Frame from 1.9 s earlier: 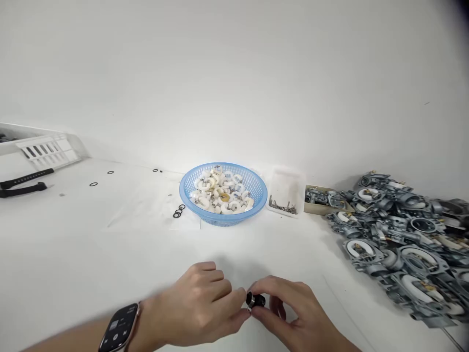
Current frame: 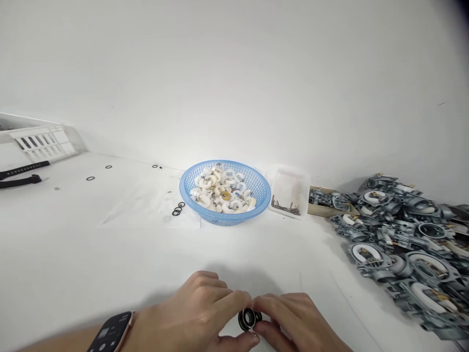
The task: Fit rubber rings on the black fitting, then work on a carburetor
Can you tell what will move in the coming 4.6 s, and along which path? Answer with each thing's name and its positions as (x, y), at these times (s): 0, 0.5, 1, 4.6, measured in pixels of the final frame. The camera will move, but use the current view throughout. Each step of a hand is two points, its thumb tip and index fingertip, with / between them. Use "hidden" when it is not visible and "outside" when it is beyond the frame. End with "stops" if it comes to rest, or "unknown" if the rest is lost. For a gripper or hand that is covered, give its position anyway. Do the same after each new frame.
small black fitting: (249, 318) (250, 316) (252, 311) (254, 296)
left hand: (255, 332)/(249, 311) (253, 319)/(247, 318) (248, 295)/(248, 321) (248, 303)/(249, 292)

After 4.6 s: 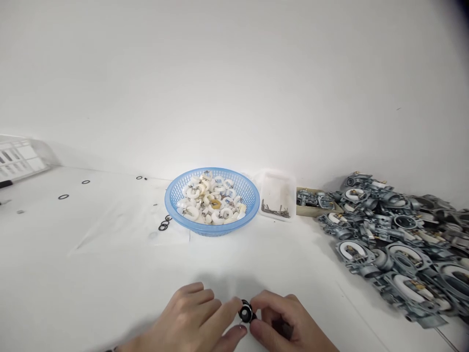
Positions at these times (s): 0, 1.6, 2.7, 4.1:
small black fitting: (246, 312) (253, 322) (251, 346) (249, 351)
right hand: (246, 319)/(246, 325) outside/(239, 332) outside/(244, 343) outside/(249, 351)

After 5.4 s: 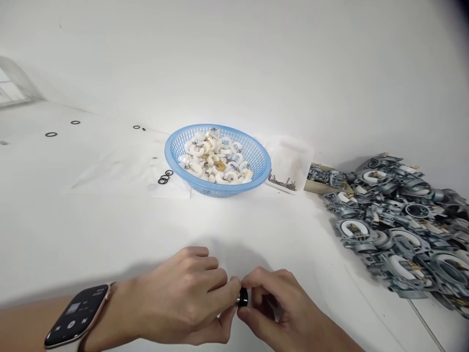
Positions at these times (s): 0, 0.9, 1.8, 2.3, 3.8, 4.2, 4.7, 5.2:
left hand: (230, 295)/(232, 294) (232, 295)/(235, 289) (234, 298)/(226, 297) (238, 295)/(231, 287) (237, 295)/(224, 294) (236, 296)/(231, 290) (230, 292)/(216, 306) (230, 296)/(215, 308)
right hand: (241, 312)/(247, 311) (246, 307)/(252, 309) (244, 306)/(249, 306) (246, 305)/(243, 297) (245, 307)/(241, 294) (248, 305)/(243, 295) (250, 305)/(246, 301) (249, 309)/(245, 302)

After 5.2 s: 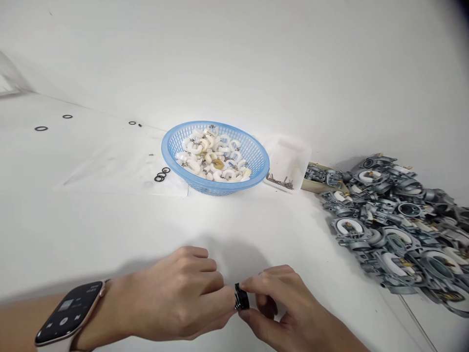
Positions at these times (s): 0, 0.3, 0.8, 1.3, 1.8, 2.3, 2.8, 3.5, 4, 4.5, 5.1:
left hand: (228, 294)/(213, 307) (228, 294)/(211, 308) (227, 298)/(214, 309) (225, 298)/(213, 309) (226, 295)/(210, 309) (228, 298)/(217, 308) (223, 301)/(212, 316) (216, 300)/(212, 315) (220, 298)/(214, 313) stops

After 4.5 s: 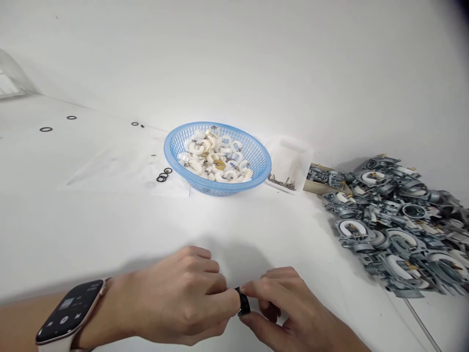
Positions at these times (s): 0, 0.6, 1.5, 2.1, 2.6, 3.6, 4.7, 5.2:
small black fitting: (243, 302) (244, 302) (243, 303) (243, 303) (243, 302) (243, 302) (242, 260) (242, 260)
left hand: (225, 299)/(215, 310) (224, 298)/(214, 313) (235, 313)/(217, 313) (225, 300)/(212, 313) (221, 298)/(212, 315) (221, 298)/(213, 315) (228, 293)/(210, 289) unknown
right hand: (245, 311)/(242, 300) (245, 313)/(242, 302) (244, 310)/(241, 302) (244, 313)/(243, 303) (245, 314)/(243, 304) (245, 311)/(243, 302) (248, 265)/(252, 281) (100, 349)/(88, 302)

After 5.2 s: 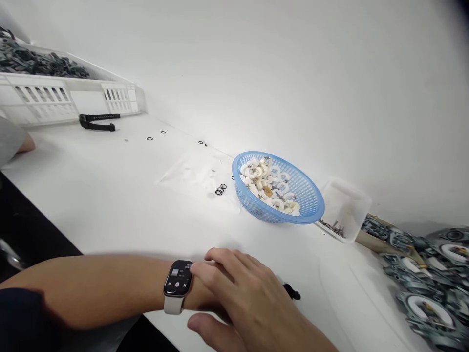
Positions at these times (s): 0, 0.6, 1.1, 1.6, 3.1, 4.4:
small black fitting: (291, 291) (291, 291) (292, 293) (292, 292) (296, 294) (302, 284)
right hand: (193, 319)/(193, 278) (310, 295)/(294, 271) (305, 310)/(290, 292) (302, 299)/(288, 290) (303, 293)/(295, 294) (312, 290)/(308, 286)

